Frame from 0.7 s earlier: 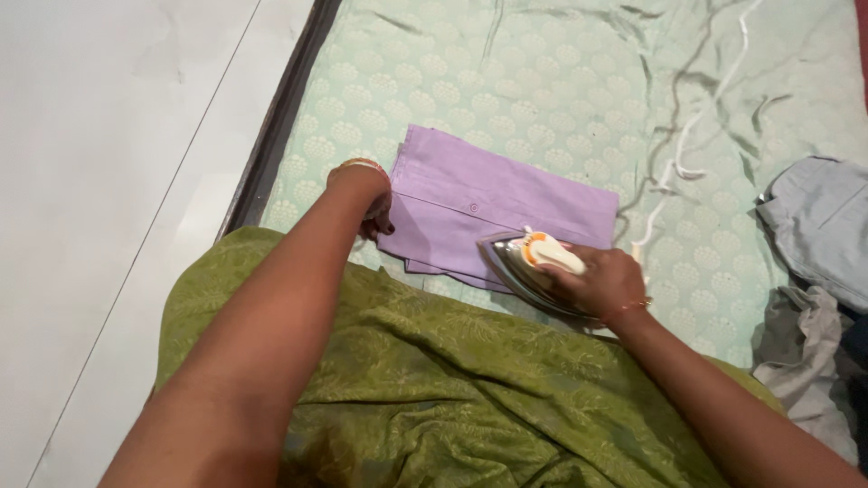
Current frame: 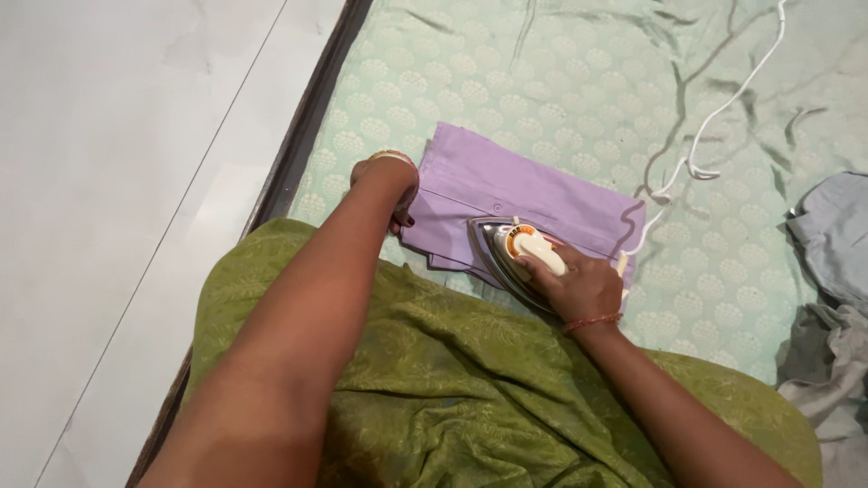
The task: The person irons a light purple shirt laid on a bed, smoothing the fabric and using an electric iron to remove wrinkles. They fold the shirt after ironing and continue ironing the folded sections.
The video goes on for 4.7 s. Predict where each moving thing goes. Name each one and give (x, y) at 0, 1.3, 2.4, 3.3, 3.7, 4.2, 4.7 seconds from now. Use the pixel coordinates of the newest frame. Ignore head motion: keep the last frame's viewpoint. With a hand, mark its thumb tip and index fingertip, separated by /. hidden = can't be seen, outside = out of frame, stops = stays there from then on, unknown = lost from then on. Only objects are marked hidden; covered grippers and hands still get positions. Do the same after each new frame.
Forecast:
white and orange electric iron: (525, 263) (512, 257) (565, 301) (550, 241) (559, 176) (609, 271) (647, 265)
left hand: (408, 223)/(393, 226) (401, 227)/(396, 230) (441, 249)/(434, 257) (449, 204)/(454, 182) (445, 202)/(446, 184) (444, 207)/(449, 190) (452, 203)/(453, 184)
right hand: (522, 261)/(550, 250) (506, 259)/(536, 246) (558, 330)/(583, 305) (568, 209)/(565, 228) (576, 132)/(573, 155) (607, 256)/(613, 253) (664, 222)/(669, 247)

